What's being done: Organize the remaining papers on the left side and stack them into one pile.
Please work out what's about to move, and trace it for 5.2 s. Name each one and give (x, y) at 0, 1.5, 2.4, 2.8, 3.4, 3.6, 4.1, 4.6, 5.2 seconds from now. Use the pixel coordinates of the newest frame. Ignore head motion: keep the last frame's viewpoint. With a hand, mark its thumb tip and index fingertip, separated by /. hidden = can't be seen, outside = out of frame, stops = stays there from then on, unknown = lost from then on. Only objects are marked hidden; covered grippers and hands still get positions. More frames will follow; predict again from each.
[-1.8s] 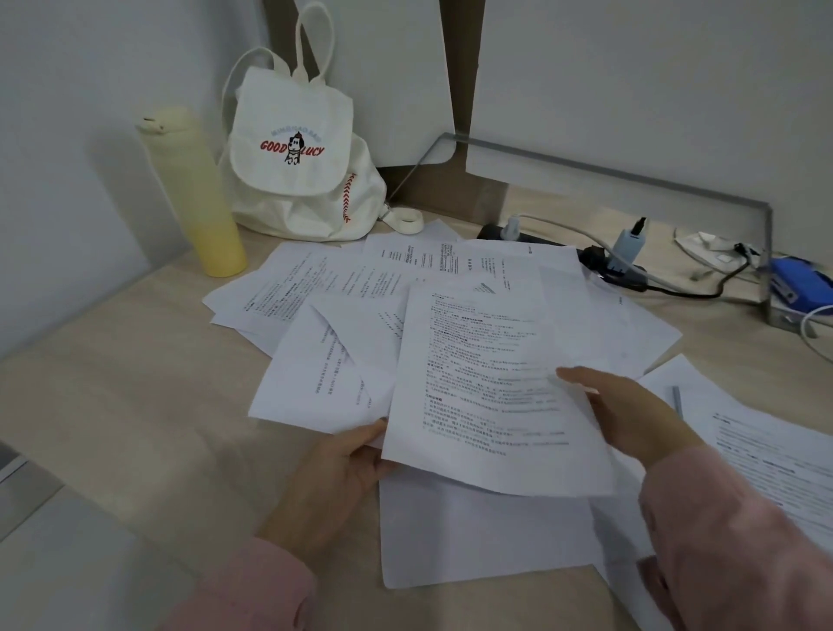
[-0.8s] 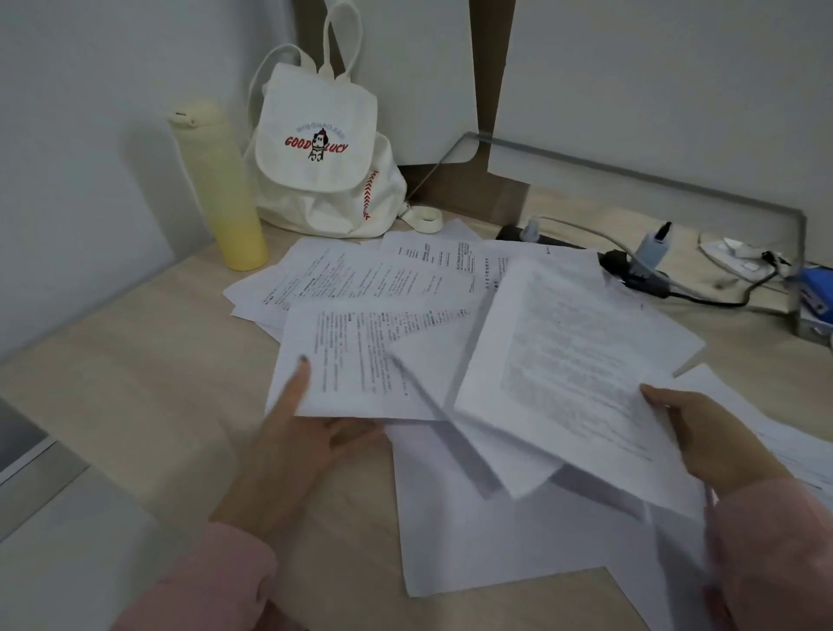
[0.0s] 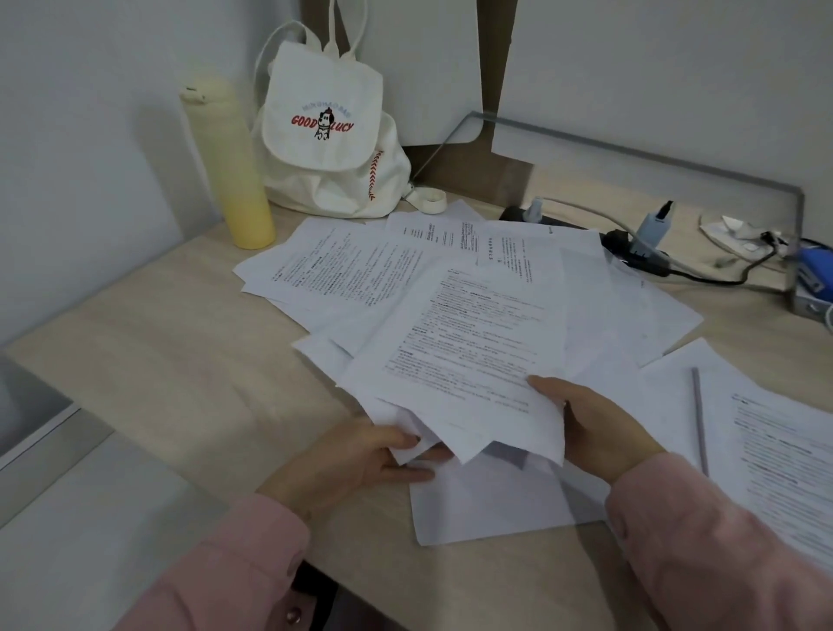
sheaf of printed papers: (462, 354) (564, 250) (665, 355) outside outside outside (724, 403) stops
stack of printed papers: (341, 267) (341, 267) (341, 267) (341, 267) (341, 267) (341, 267) (341, 267) (363, 285) (388, 282)
left hand: (422, 437)/(442, 407) (459, 267)/(448, 233) (557, 318)/(563, 285) (752, 463)/(801, 424) (791, 516)/(767, 452) (790, 507)/(768, 454) (586, 379)/(579, 334) (375, 338)/(351, 330) (325, 306)/(309, 286)
right hand: (522, 378)/(503, 365) (625, 286)/(616, 257) (741, 377)/(721, 360) outside outside outside (686, 408)/(666, 384) (453, 297)/(456, 298) (460, 317)/(446, 294)

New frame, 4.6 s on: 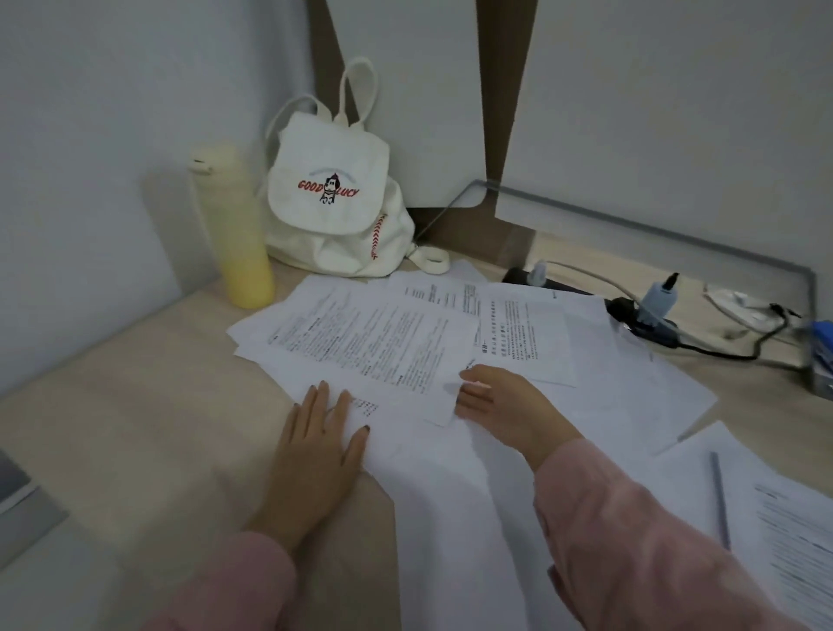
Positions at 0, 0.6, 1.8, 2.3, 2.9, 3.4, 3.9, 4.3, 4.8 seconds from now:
stack of printed papers: (362, 341) (384, 337) (491, 391) (428, 419) (402, 450) (403, 458) (384, 457) (396, 440) (401, 442)
printed sheet with table and large text: (495, 325) (495, 325) (495, 325) (495, 325) (471, 318) (474, 322) (434, 326) (383, 427) (392, 442)
left hand: (368, 419)/(345, 400) (316, 386)/(302, 360) (330, 434)/(356, 420) (320, 417)/(349, 409) (318, 417)/(317, 388) (319, 416)/(267, 369) (308, 412)/(306, 384) (318, 418)/(321, 390) (297, 429)/(294, 383)
right hand: (453, 374)/(456, 376) (461, 398)/(446, 372) (648, 423)/(624, 396) (549, 455)/(536, 449) (502, 378)/(519, 342) (525, 355)/(530, 361) (462, 389)/(473, 401) (370, 479)/(367, 490) (523, 452)/(539, 411)

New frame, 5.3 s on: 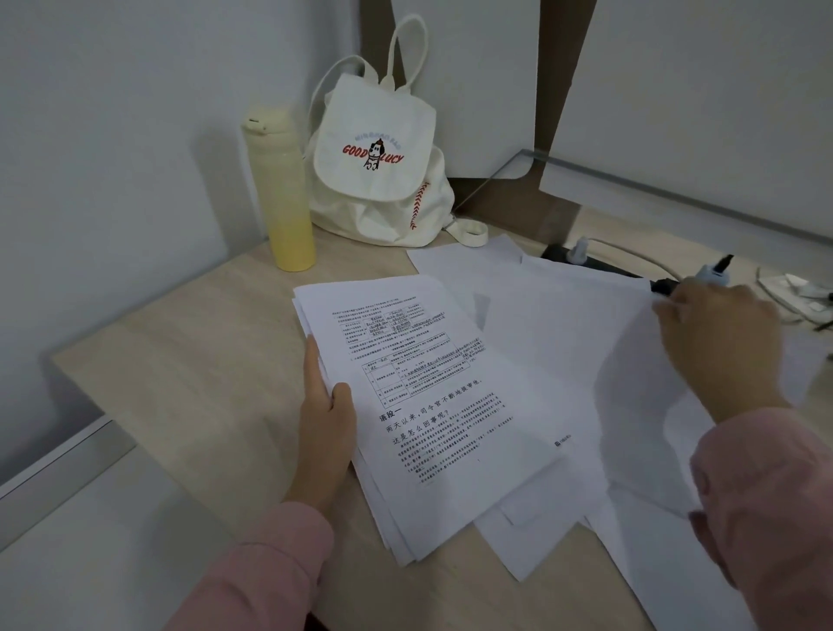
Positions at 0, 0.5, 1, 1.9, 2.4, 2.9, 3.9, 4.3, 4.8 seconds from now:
stack of printed papers: (419, 403) (419, 408) (410, 423) (416, 396) (435, 415) (433, 422) (422, 384) (525, 272) (544, 331)
printed sheet with table and large text: (423, 397) (422, 402) (411, 453) hidden hidden hidden hidden hidden hidden
printed sheet with text boxes: (599, 377) (465, 278) (434, 365) (420, 377) (435, 409) (433, 422) hidden hidden hidden
printed text sheet: hidden hidden (594, 346) (594, 346) (583, 322) (512, 276) (423, 379) hidden hidden
left hand: (340, 384)/(316, 333) (346, 387)/(359, 353) (371, 363)/(370, 348) (336, 360)/(351, 380) (354, 369)/(338, 341) (345, 370)/(329, 331) (362, 375)/(360, 344) (412, 281)/(429, 259) (439, 335)/(449, 303)
right hand: (676, 300)/(696, 309) (506, 357)/(514, 372) (435, 424)/(443, 440) (573, 420)/(588, 387) (628, 369)/(618, 368) (615, 326)/(598, 304) (568, 407)/(582, 385) (611, 316)/(593, 287) (631, 368)/(619, 334)

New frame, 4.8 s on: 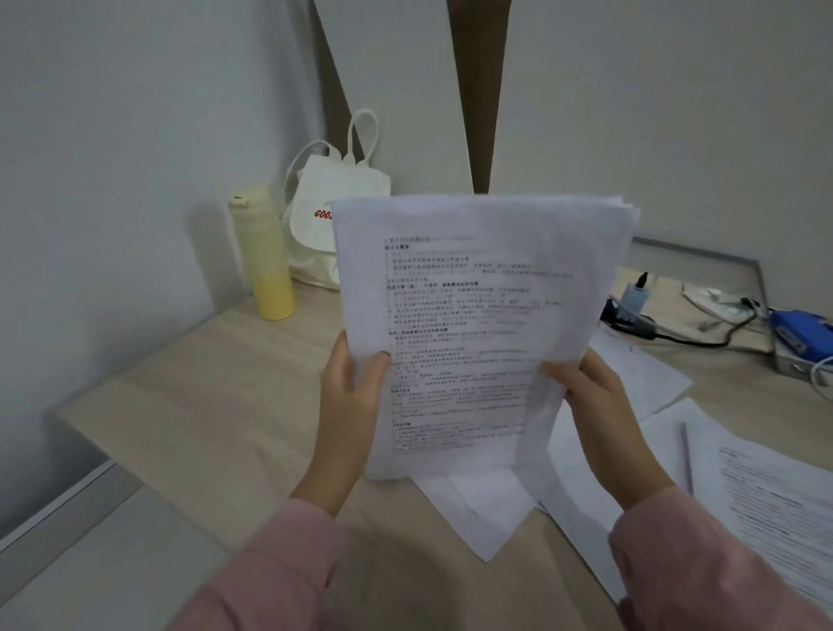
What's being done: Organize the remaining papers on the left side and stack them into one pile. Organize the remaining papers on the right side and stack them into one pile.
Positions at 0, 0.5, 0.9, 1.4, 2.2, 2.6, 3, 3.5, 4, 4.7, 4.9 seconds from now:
stack of printed papers: (471, 336) (508, 336) (695, 502) (805, 628) outside (645, 437) (411, 388) (291, 408) (282, 408) (284, 400) (284, 400)
bunch of printed sheets: hidden hidden hidden hidden hidden hidden hidden hidden (534, 403) (534, 403) (571, 466)
white printed sheet: hidden hidden hidden hidden hidden hidden (661, 493) (661, 493) (661, 493) (786, 558) (825, 580)
left hand: (389, 346)/(395, 320) (434, 365)/(440, 345) (652, 455)/(630, 416) (787, 563)/(766, 527) (741, 537)/(740, 516) (579, 415)/(582, 392) (334, 371)/(321, 325) (315, 448)/(314, 399) (310, 444)/(304, 406) (497, 458)/(444, 396) (504, 465)/(447, 413)
right hand: (545, 359)/(530, 333) (586, 394)/(565, 372) (820, 524)/(803, 501) outside outside (753, 469)/(731, 433) (441, 436)/(429, 399) (324, 433)/(309, 418) (445, 416)/(462, 380) (723, 529)/(789, 504) (782, 556)/outside

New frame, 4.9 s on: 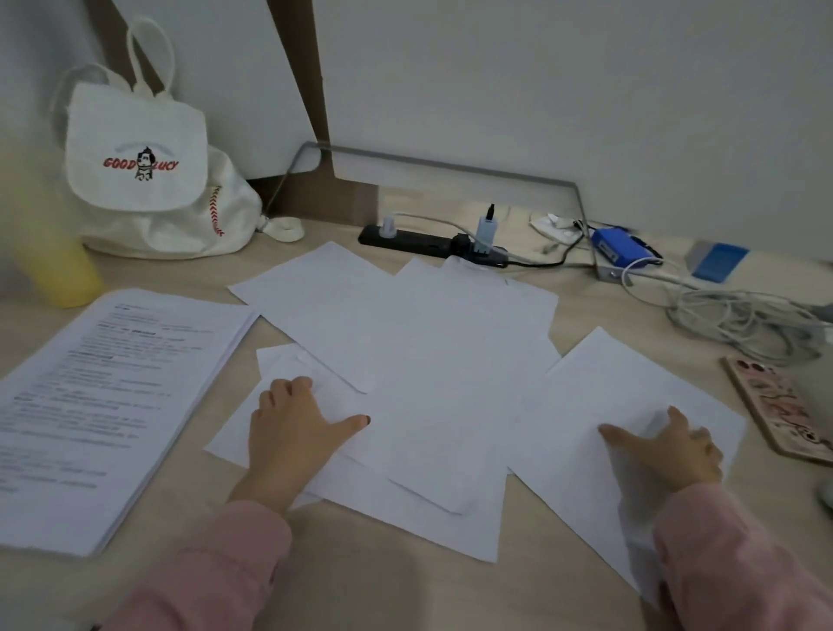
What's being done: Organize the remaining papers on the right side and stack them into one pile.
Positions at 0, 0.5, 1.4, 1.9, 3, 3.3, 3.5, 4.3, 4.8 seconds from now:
bunch of printed sheets: (436, 397) (468, 394) (494, 356) (472, 394) (440, 368) (468, 408) (463, 407) (443, 375) (410, 374)
white printed sheet: (625, 436) (627, 440) (667, 191) (499, 388) (606, 283) (527, 377) (500, 391) (452, 367) (414, 362)
left hand: (370, 411)/(308, 374) (378, 404)/(390, 401) (393, 365)/(403, 344) (414, 427)/(412, 403) (487, 452)/(484, 431) (381, 390)/(345, 346) (374, 395)/(335, 359) (368, 395)/(385, 414) (344, 404)/(349, 385)
right hand: (602, 426)/(670, 410) (627, 431)/(688, 407) (648, 308)/(659, 279) (472, 426)/(451, 414) (620, 340)/(619, 327) (455, 387)/(458, 363) (514, 381)/(533, 345) (518, 401)/(510, 400) (522, 362)/(515, 353)

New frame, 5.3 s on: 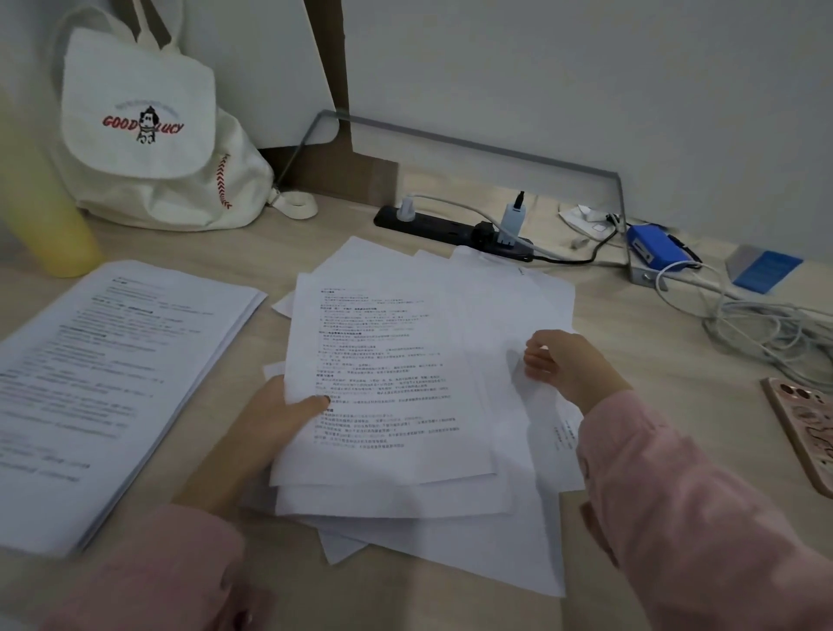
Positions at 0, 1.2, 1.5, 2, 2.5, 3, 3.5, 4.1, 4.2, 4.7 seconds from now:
bunch of printed sheets: (384, 384) (399, 383) (410, 385) (413, 393) (416, 390) (433, 387) (440, 392) (363, 358) (332, 367) (316, 388)
left hand: (330, 391)/(333, 376) (326, 382)/(300, 342) (322, 382)/(332, 368) (328, 382)/(349, 383) (341, 395)/(355, 391) (338, 390)/(311, 346) (350, 378)/(351, 364) (305, 366)/(305, 328) (274, 370)/(272, 333) (254, 394)/(246, 360)
right hand: (526, 349)/(533, 347) (656, 259)/(640, 235) (501, 430)/(480, 409) (507, 444)/(479, 433) (526, 378)/(516, 364) (506, 336)/(518, 318) (496, 371)/(502, 330) (524, 381)/(535, 347) (511, 400)/(533, 353) (507, 394)/(538, 359)

